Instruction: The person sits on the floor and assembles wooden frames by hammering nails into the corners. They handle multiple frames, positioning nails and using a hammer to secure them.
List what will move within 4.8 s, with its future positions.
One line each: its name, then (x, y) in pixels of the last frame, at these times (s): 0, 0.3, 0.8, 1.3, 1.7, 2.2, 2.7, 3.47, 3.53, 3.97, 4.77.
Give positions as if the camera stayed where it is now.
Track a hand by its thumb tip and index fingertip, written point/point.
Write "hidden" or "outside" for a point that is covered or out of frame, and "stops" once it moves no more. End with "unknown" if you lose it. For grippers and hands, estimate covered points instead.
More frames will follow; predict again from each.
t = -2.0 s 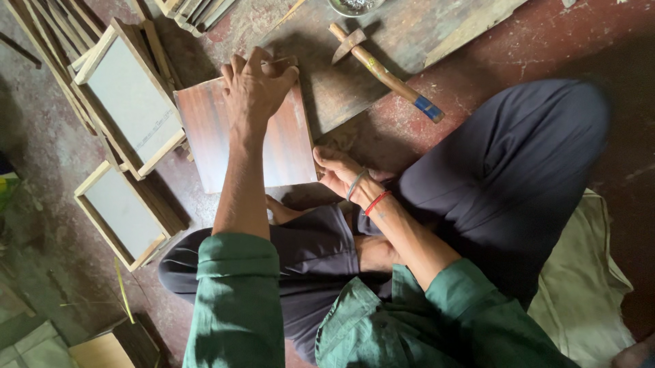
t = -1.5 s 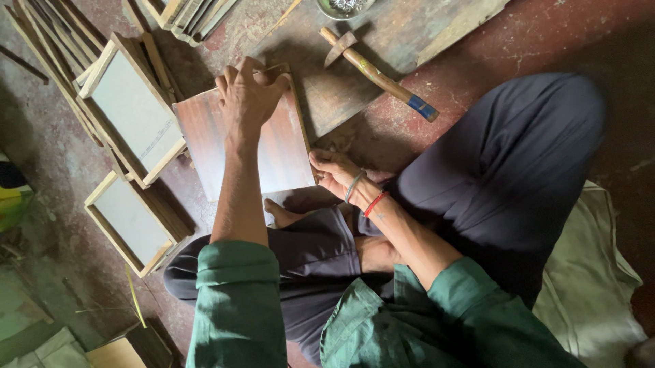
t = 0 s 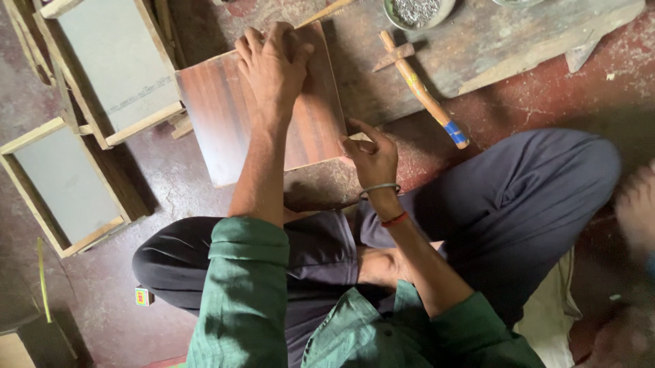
left hand: (310, 49)/(288, 28) (307, 47)/(295, 25) (317, 91)/(308, 30) (315, 92)/(308, 31) (317, 95)/(309, 28) (315, 95)/(308, 28) (314, 94)/(306, 25) (320, 95)/(309, 30) (320, 95)/(308, 31) (319, 86)/(307, 25) (320, 76)/(304, 32)
right hand: (342, 140)/(349, 122) (340, 140)/(346, 118) (345, 131)/(350, 110) (330, 52)/(322, 26) (327, 45)/(320, 23) (330, 44)/(322, 26) (325, 42)/(323, 13) (335, 44)/(318, 20) (332, 44)/(316, 18) unknown

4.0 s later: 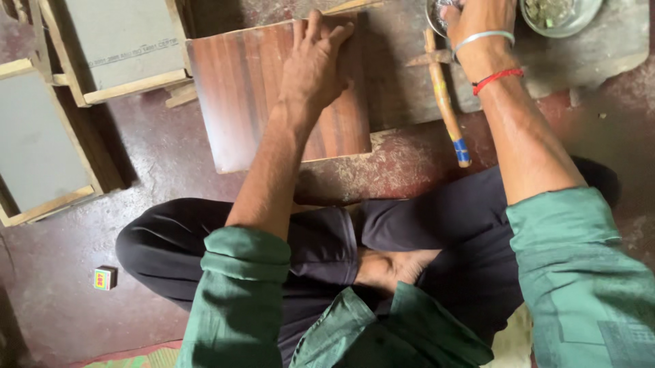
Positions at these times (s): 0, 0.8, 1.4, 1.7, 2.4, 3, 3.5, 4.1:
wooden frame with brown laminate panel: (279, 92) (283, 95) (275, 100) (274, 104) (280, 105) (278, 105) (275, 106) (282, 112)
hammer with blue-taped wooden handle: (444, 99) (444, 99) hidden hidden hidden (442, 88) (440, 92) (404, 66)
left hand: (349, 86)/(352, 22) (353, 76)/(347, 29) (344, 46)/(341, 34) (346, 46)/(343, 28) (341, 46)/(347, 35) (346, 42)/(342, 38) (353, 50)/(342, 49) (355, 50)/(350, 44)

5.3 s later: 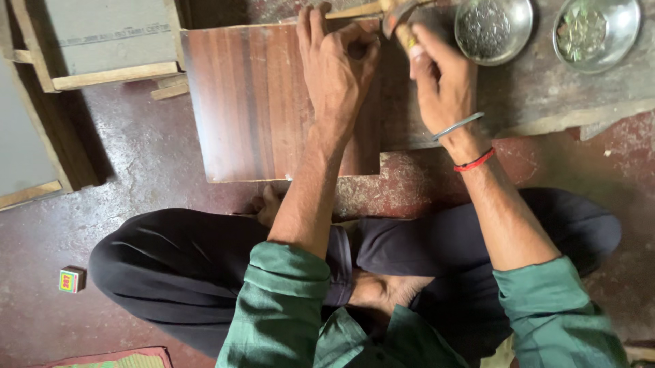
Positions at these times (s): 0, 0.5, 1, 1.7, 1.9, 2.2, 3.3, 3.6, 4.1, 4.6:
hammer with blue-taped wooden handle: (420, 61) (411, 66) (434, 58) (440, 113) (439, 94) (433, 62) (419, 62) (456, 42) (499, 27) (462, 102)
left hand: (372, 41)/(367, 38) (374, 40)/(367, 38) (373, 44)/(364, 41) (366, 57)/(360, 33) (361, 66)/(357, 23) (361, 74)/(354, 18) (364, 70)/(347, 11) (363, 68)/(347, 16) (364, 72)/(352, 22) (366, 92)/(355, 37)
right hand: (417, 54)/(415, 26) (414, 50)/(412, 21) (430, 50)/(428, 23) (438, 109)/(432, 89) (434, 89)/(433, 64) (424, 63)/(428, 31) (406, 58)/(404, 23) (433, 47)/(431, 15) (466, 21)/(471, 32) (456, 109)/(469, 75)

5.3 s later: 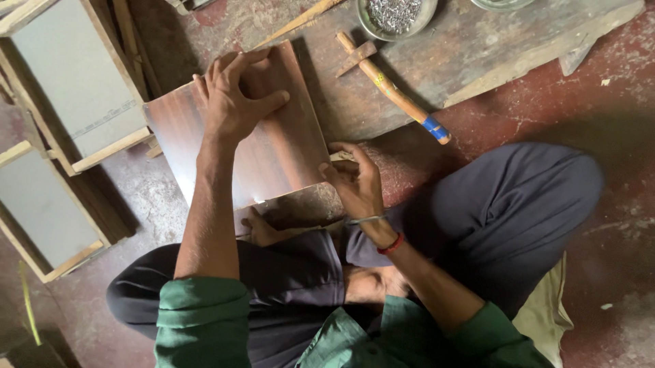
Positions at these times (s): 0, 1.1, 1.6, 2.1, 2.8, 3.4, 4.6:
wooden frame with brown laminate panel: (237, 129) (233, 136) (235, 135) (237, 135) (221, 137) (222, 137) (226, 141)
left hand: (286, 102)/(265, 55) (279, 100)/(282, 72) (281, 102)/(282, 71) (286, 97)/(285, 74) (272, 72)/(273, 71) (274, 73)/(273, 71) (277, 72)/(277, 66)
right hand: (321, 167)/(329, 148) outside outside unknown

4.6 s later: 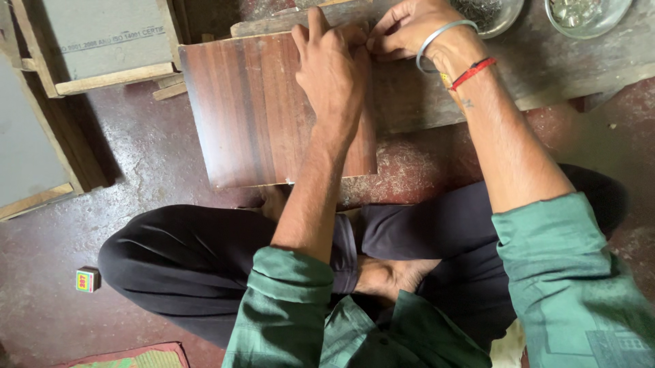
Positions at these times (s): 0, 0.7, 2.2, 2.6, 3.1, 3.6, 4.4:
wooden frame with brown laminate panel: (279, 106) (283, 117) (282, 123) (284, 121) (281, 118) (282, 118) (289, 120)
hammer with blue-taped wooden handle: (446, 78) hidden (400, 73) (404, 66) (414, 54) (446, 82) (413, 58)
left hand: (357, 44)/(361, 38) (367, 59)/(363, 46) (362, 64)/(357, 52) (361, 62)/(357, 51) (362, 62)/(357, 52) (355, 74)/(341, 35) (358, 71)/(298, 13)
right hand: (375, 48)/(375, 38) (388, 52)/(391, 35) (384, 58)/(388, 22) (387, 56)/(385, 19) (403, 50)/(412, 13) (432, 84)/(424, 58) (389, 59)/(384, 42)

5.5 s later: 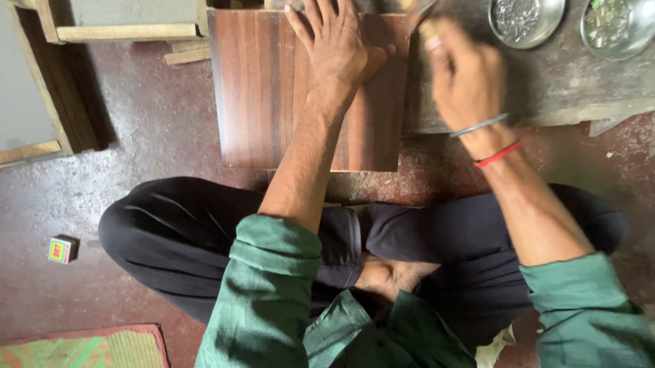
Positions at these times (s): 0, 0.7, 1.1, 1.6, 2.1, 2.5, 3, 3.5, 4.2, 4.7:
wooden frame with brown laminate panel: (309, 93) (306, 96) (315, 96) (333, 99) (332, 80) (329, 68) (328, 66) (314, 81) (316, 62) (322, 54)
hammer with blue-taped wooden handle: (445, 56) (443, 62) (517, 116) (508, 118) stops
left hand: (390, 49)/outside (388, 53)/outside (384, 65)/outside (359, 185)/(336, 176) (382, 154)/(379, 153) (380, 138)/(374, 143) (378, 138)/(375, 137) (365, 136)/(369, 139) (380, 112)/(372, 127) (390, 122)/(367, 132)
right hand: (438, 38)/(435, 23) (440, 51)/(444, 26) (497, 105)/(516, 85) (561, 34)/(559, 36) (511, 26)/(515, 26) (525, 16)/(526, 16) (502, 147)/(503, 145) (466, 189)/(464, 184) (446, 253)/(444, 242) (433, 119)/(431, 111)

